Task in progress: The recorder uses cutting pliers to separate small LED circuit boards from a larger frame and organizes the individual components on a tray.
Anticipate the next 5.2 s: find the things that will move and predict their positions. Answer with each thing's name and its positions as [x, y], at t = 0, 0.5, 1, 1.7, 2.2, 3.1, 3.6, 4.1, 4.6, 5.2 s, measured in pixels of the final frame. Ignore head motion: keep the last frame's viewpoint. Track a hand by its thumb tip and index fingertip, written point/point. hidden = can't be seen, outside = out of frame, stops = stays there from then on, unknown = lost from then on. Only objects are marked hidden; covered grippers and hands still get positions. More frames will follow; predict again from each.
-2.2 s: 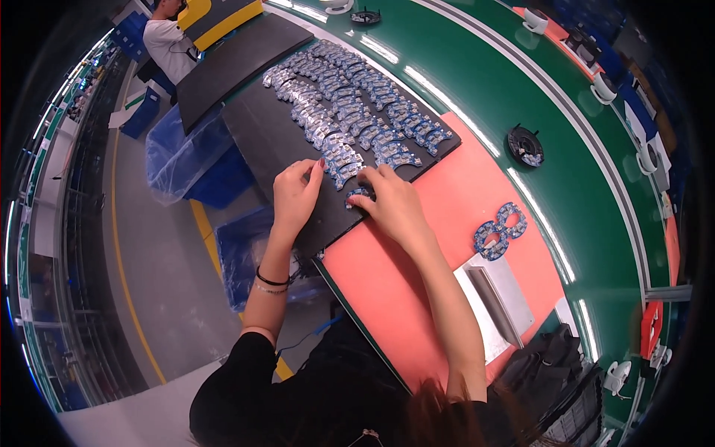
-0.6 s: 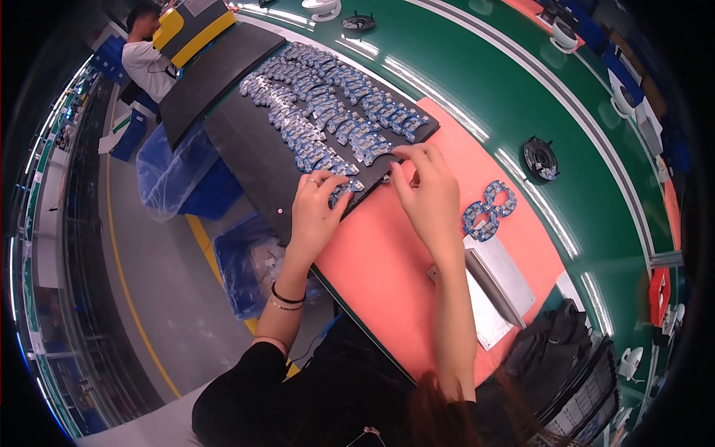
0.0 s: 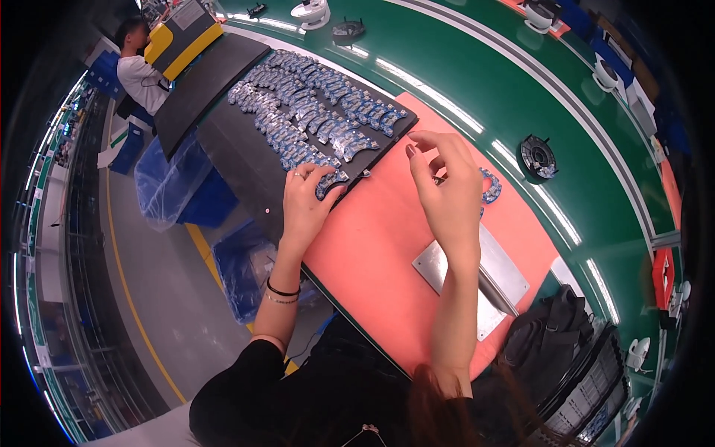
curved blue circuit board: [440, 178] [512, 191] [467, 210] [502, 208] [512, 213] [531, 222] [319, 160] [246, 147] [223, 115] [225, 103]
left hand: [339, 186]/[331, 171] [332, 177]/[327, 165] [416, 189]/[426, 178] [236, 95]/[227, 89] [241, 86]/[236, 83] [238, 81]/[227, 70] [397, 227]/[426, 214] [244, 150]/[247, 140] [220, 114]/[216, 112] [223, 103]/[222, 101]
right hand: [413, 151]/[416, 137] [484, 152]/[483, 140] [489, 142]/[455, 146] [527, 164]/[498, 171] [476, 149]/[453, 159] [550, 183]/[519, 180] [421, 220]/[401, 208] [449, 206]/[452, 182] [485, 210]/[490, 190] [485, 221]/[492, 197]

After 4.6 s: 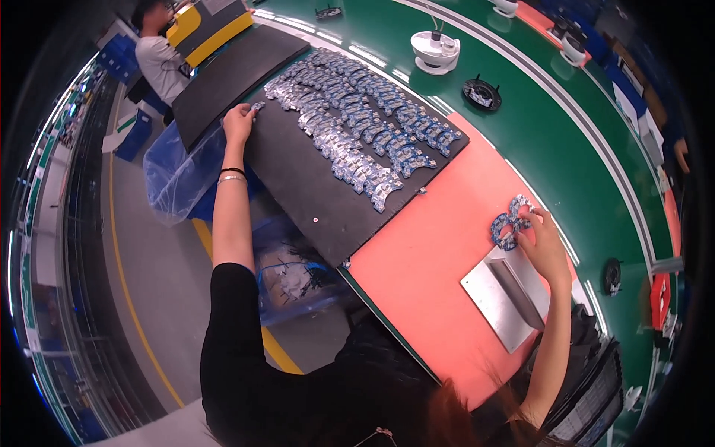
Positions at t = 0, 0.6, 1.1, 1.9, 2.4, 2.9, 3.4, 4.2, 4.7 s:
left hand: [253, 107]/[249, 104] [256, 96]/[255, 94] [296, 104]/[282, 88] unknown
right hand: [522, 235]/[527, 217] [522, 245]/[529, 223] [521, 246]/[529, 223] [517, 247]/[527, 222] [515, 247]/[527, 222] [511, 253]/[521, 230] [522, 252]/[529, 238] [516, 254]/[527, 241] [525, 225]/[542, 211]

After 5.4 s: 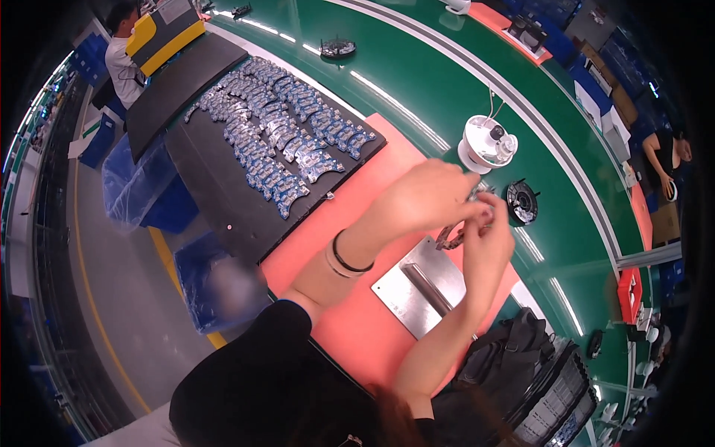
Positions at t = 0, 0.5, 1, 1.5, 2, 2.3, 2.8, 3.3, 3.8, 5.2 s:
ring-shaped blue circuit board pair: [478, 196] [535, 178] [543, 243] [538, 236] [442, 135] [210, 176] [226, 193] [224, 192] [230, 191] [238, 189]
ring-shaped blue circuit board pair: [452, 232] [496, 217] [522, 253] [520, 262] [528, 285] [304, 238] [241, 222] [236, 214] [237, 213] [248, 204]
left hand: [480, 216]/[469, 194] [521, 175]/[510, 162] [541, 236]/[522, 233] [534, 202]/[519, 256] [409, 99]/[421, 138] [211, 155]/[215, 171] [233, 178]/[226, 183] [229, 158]/[227, 161] [241, 210]/[236, 181] [231, 200]/[238, 178]
right hand: [470, 218]/[478, 197] [530, 217]/[552, 193] [569, 262]/[530, 248] [563, 259]/[542, 237] [569, 259]/[540, 265] [291, 246]/[315, 243] [233, 228]/[247, 217] [234, 209]/[248, 203] [253, 228]/[244, 208] [246, 245]/[240, 215]

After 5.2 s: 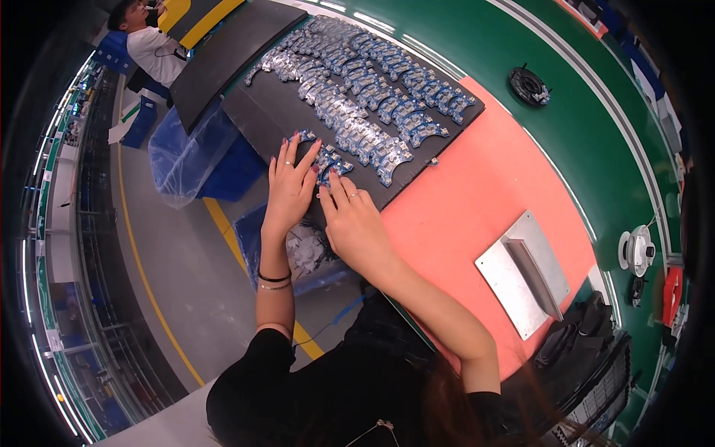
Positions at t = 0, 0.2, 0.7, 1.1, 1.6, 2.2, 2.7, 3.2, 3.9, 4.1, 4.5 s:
ring-shaped blue circuit board pair: [322, 156] [316, 154] [321, 154] [303, 135] [266, 94] [261, 86] [258, 80] [258, 77] [253, 74] hidden hidden
ring-shaped blue circuit board pair: [333, 172] [329, 172] [332, 170] [310, 147] [272, 100] [268, 92] [264, 86] [264, 83] [258, 81] hidden hidden
left hand: [311, 168]/[317, 143] [302, 166]/[310, 139] [332, 169]/[313, 140] [313, 149]/[288, 123] [271, 101]/[256, 86] unknown
right hand: [333, 217]/[326, 185] [332, 221]/[320, 186] [387, 264]/[380, 228] [413, 277]/[405, 254] [407, 279]/[407, 258] [408, 278]/[407, 259] [408, 278]/[407, 262] [409, 277]/[407, 261] [409, 276]/[409, 261] [417, 273]/[418, 257] [578, 313]/[599, 295]

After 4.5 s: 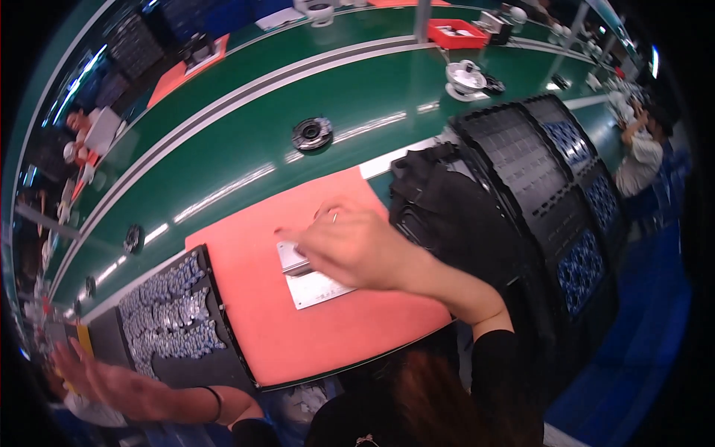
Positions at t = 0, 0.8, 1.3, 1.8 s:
large blue circuit board panel: [580, 272] [580, 272] [584, 263] [596, 259]
left hand: [123, 370]/[76, 333] [152, 268]/[153, 230] [127, 295]/[127, 254] [132, 313]/[135, 265]
right hand: [306, 259]/[286, 237] [574, 244]/[589, 237] [568, 243]/[578, 239] [615, 236]/[614, 230]

